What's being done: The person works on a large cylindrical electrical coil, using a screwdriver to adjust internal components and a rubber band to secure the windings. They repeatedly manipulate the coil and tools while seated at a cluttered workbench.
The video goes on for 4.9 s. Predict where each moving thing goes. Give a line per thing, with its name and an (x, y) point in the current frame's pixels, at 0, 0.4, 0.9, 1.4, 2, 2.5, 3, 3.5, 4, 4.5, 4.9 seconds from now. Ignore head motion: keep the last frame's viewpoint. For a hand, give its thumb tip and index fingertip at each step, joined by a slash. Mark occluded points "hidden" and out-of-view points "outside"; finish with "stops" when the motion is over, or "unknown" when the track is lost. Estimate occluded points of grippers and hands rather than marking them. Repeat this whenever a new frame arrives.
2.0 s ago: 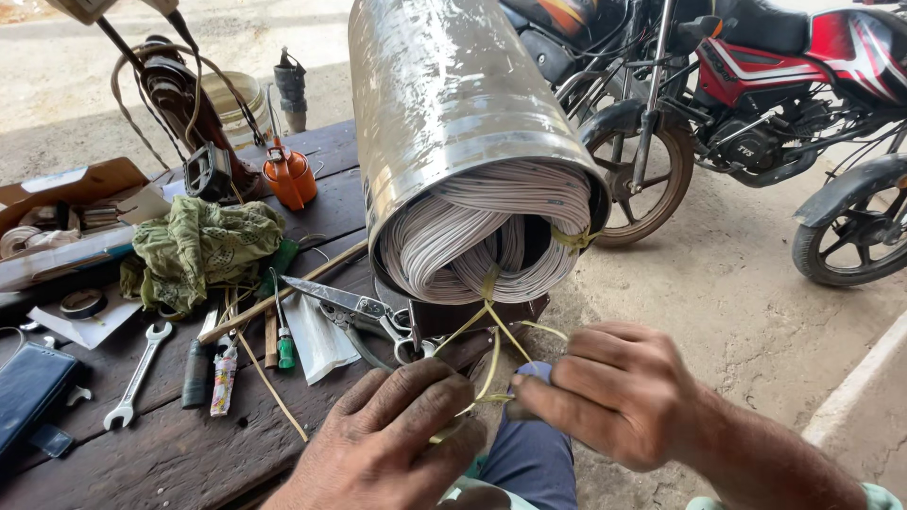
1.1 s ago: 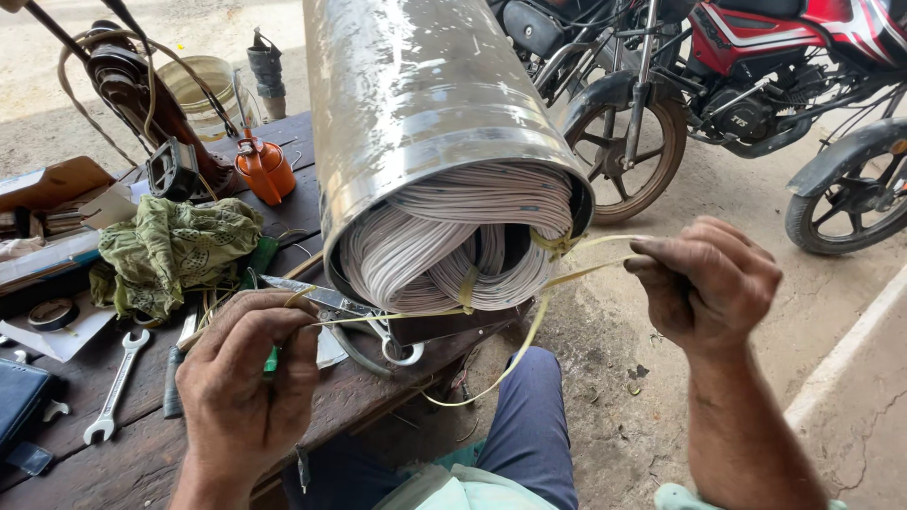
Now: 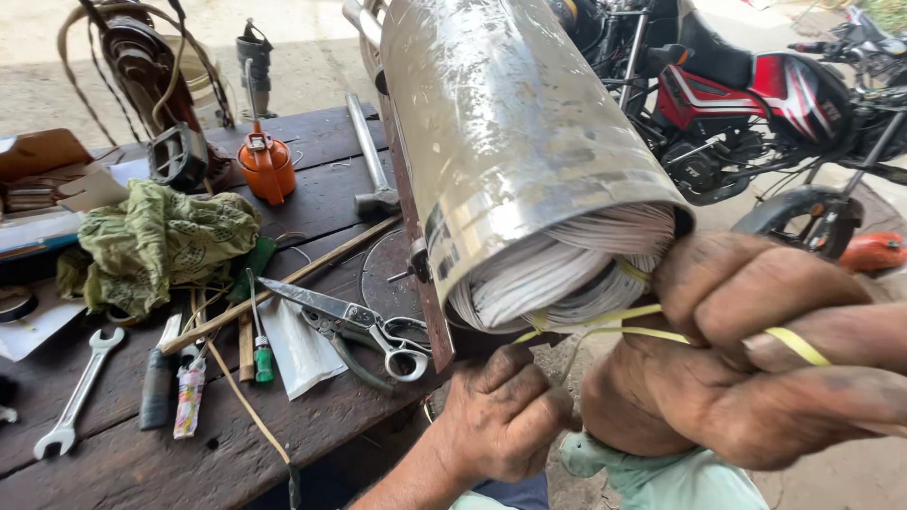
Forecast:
large metal scissors: (354, 316) (354, 316) (354, 316) (354, 316) (452, 336) (555, 391) (513, 409) (489, 387) (480, 426) (393, 308) (446, 362)
long yellow binding strip: (624, 316) (618, 312) (587, 403) (587, 403) (505, 369) (497, 404) (554, 415) (498, 403) (358, 438) (348, 392) (450, 388)
left hand: (571, 417)/(565, 404) (555, 408)/(559, 406) (283, 446)/(311, 421) (536, 407)/(483, 333) (486, 371)/(459, 333) (469, 423)/(455, 413) (502, 435)/(470, 431) (444, 420)/(404, 412) (292, 386)/(274, 368) (373, 329)/(321, 287) (489, 336)/(397, 235)
right hand: (865, 412)/(783, 364) (871, 343)/(782, 309) (569, 305)/(546, 331) (406, 359)/(410, 345) (459, 347)/(466, 334) (583, 436)/(572, 416) (563, 452)/(492, 432) (528, 435)/(476, 422) (503, 476)/(495, 445) (416, 350)/(440, 338) (547, 400)/(540, 384)

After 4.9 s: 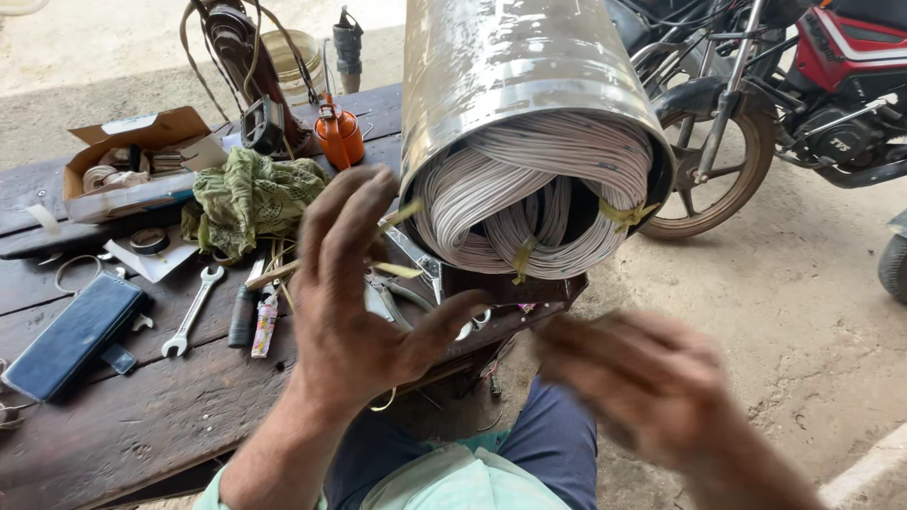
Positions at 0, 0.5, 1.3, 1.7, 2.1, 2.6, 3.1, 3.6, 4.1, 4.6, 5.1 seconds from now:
steel motor cylinder with white windings: (527, 122) (527, 122) (527, 122) (527, 122) (527, 122) (527, 122) (527, 122) (527, 122) (527, 122) (527, 122) (511, 77)
long yellow binding strip: (380, 305) (425, 279) (427, 325) (409, 341) (411, 325) (435, 346) (440, 335) (431, 338) (422, 334) (364, 358) (305, 335)
left hand: (477, 290)/(375, 174) (492, 203)/(430, 90) (501, 215)/(442, 94) (523, 205)/(454, 78) (509, 198)/(450, 82) (495, 191)/(453, 75) (491, 212)/(435, 95) (514, 208)/(447, 88) (515, 217)/(447, 98) (426, 234)/(381, 112) (331, 224)/(334, 177)
right hand: (547, 371)/(540, 352) (622, 289)/(571, 232) (612, 240)/(579, 241) (576, 308)/(577, 264) outside/(477, 479) (496, 452)/(513, 385) (619, 246)/(586, 244) (602, 261)/(576, 248) (583, 267)/(560, 246) (560, 196)/(714, 87) (610, 139)/(653, 33)

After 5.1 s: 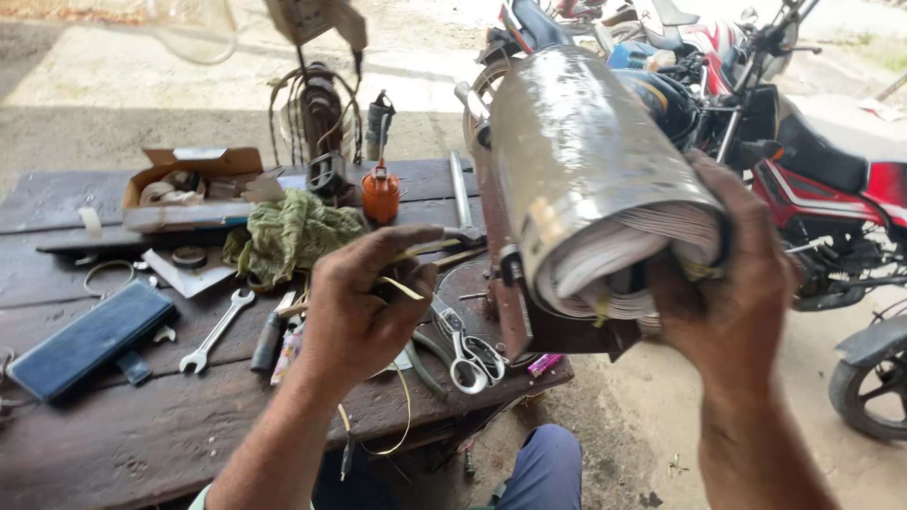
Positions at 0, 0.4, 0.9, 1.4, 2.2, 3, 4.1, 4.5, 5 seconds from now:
steel motor cylinder with white windings: (602, 184) (577, 184) (602, 203) stops
green-handled screwdriver: (367, 332) (367, 332) (367, 332) (367, 332) (351, 306) (594, 451) (589, 417) (579, 419) (583, 405)
long yellow binding strip: (397, 361) (390, 386) (398, 397) (341, 417) (336, 385) (495, 417) (491, 408) (493, 424) (486, 435)
left hand: (427, 271)/(438, 234) (435, 312)/(439, 277) (416, 355)/(420, 328) (357, 364)/(356, 351) (362, 311)/(355, 310) (567, 423)/(554, 461) (556, 393)/(570, 397) (559, 403)/(573, 415) (549, 416)/(561, 405)
right hand: (661, 237)/(706, 172) (636, 235)/(618, 166) (683, 283)/(751, 234) (483, 418)/(490, 395) (446, 448)/(445, 423) outside (557, 480)/(570, 471) (565, 492)/(572, 459) (566, 468)/(569, 464)

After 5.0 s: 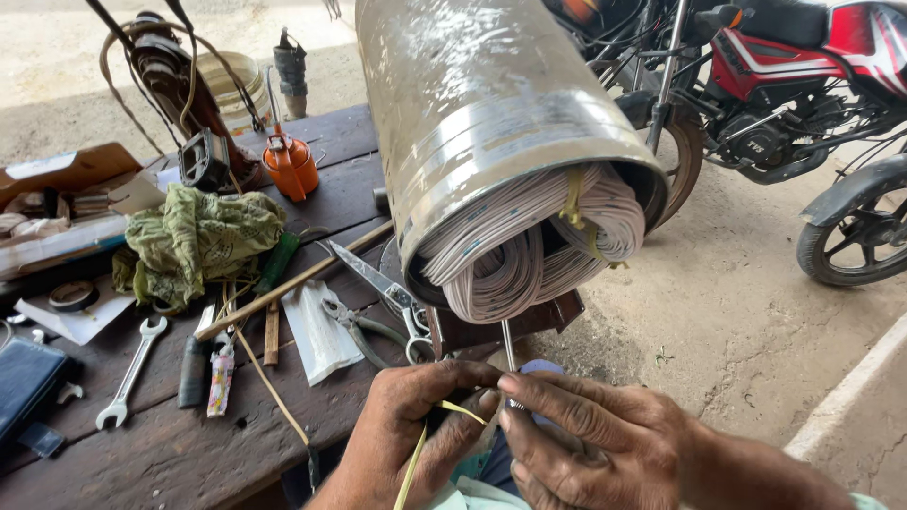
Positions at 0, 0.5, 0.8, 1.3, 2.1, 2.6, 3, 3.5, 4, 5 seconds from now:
green-handled screwdriver: (514, 399) (516, 385) (506, 385) (523, 355) (508, 354) (509, 371) stops
long yellow binding strip: (422, 439) (428, 445) (381, 441) (455, 373) (425, 386) (418, 385) (364, 379) (383, 398) (447, 363) (490, 436)
left hand: (489, 403)/(505, 381) (491, 427)/(502, 404) (432, 375)/(428, 349) (481, 330)/(473, 292) (472, 342)/(473, 314) (455, 348)/(460, 313) (275, 312)/(340, 300) (192, 328)/(283, 302) (266, 292)/(194, 270) (470, 431)/(475, 402)
right hand: (516, 453)/(519, 450) (515, 436)/(533, 433) (513, 442)/(534, 445) (540, 404)/(537, 394) (503, 409)/(527, 399) (505, 402)/(518, 396) (470, 427)/(455, 375) (458, 426)/(445, 425) (495, 397)/(486, 398) (508, 479)/(509, 452)

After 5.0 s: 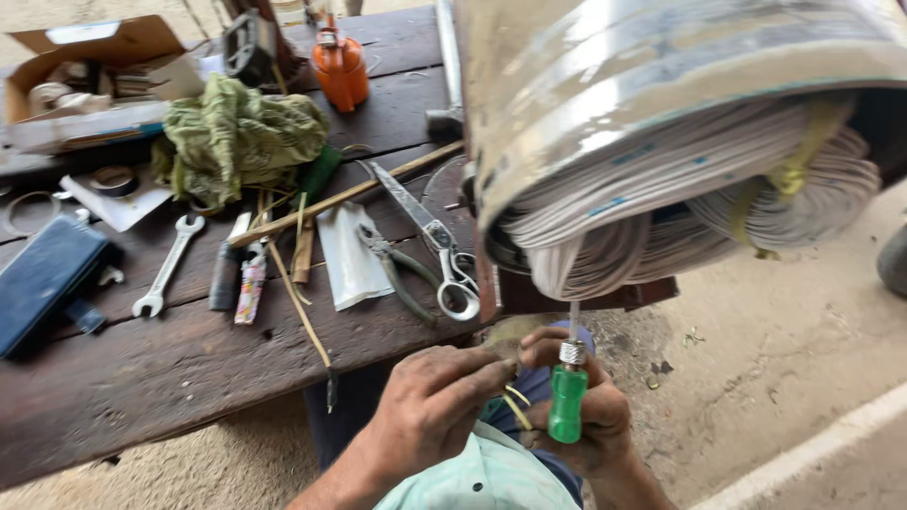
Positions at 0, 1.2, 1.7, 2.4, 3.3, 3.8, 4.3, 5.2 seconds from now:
long yellow binding strip: (516, 404) (488, 387) (477, 391) (506, 396) (549, 452) (556, 447) (564, 435) (713, 428)
left hand: (495, 394)/(507, 367) (492, 408)/(493, 374) (474, 411)/(473, 388) (512, 421)/(509, 386) unknown
right hand: (527, 451)/(533, 425) (498, 402)/(499, 391) (479, 404)/(493, 385) (511, 401)/(518, 383) outside outside outside (842, 481)/(828, 453)

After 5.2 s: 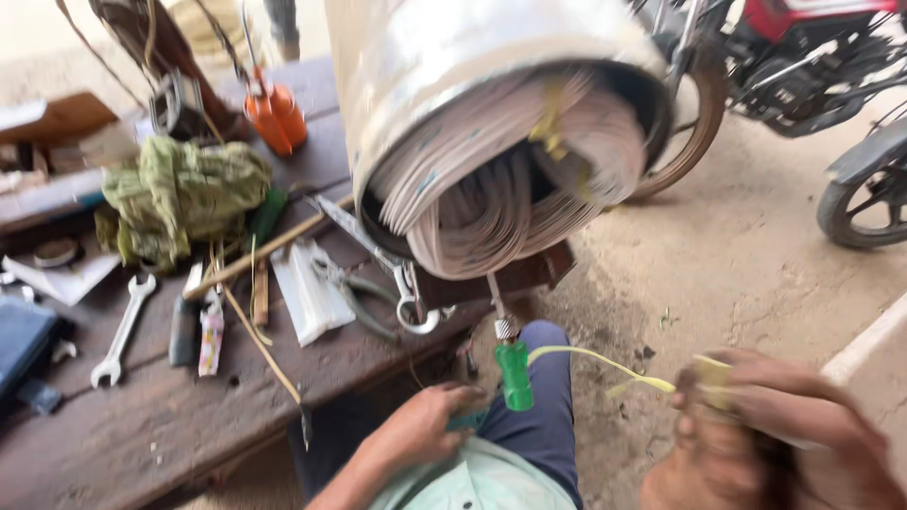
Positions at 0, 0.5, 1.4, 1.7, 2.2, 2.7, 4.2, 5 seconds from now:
green-handled screwdriver: (506, 334) (506, 334) (524, 369) (521, 367) (524, 444) (383, 356) (275, 313) (275, 313)
long yellow binding strip: (645, 380) (545, 254) (551, 286) (542, 272) (530, 351) (519, 421) (600, 308) (500, 240)
left hand: (472, 436)/(483, 393) (496, 395)/(484, 382) (507, 387)/(526, 369) (528, 400)/(557, 371) (571, 422)/(581, 385) (384, 386)/(395, 419) (503, 307)/(507, 279) (477, 373)/(476, 317)
right hand: (751, 402)/(740, 381) (549, 262)/(567, 257) (509, 255)/(543, 248) (504, 257)/(545, 253) (480, 268)/(519, 248) (478, 236)/(493, 204) (617, 334)/(601, 306) (657, 324)/(741, 258)

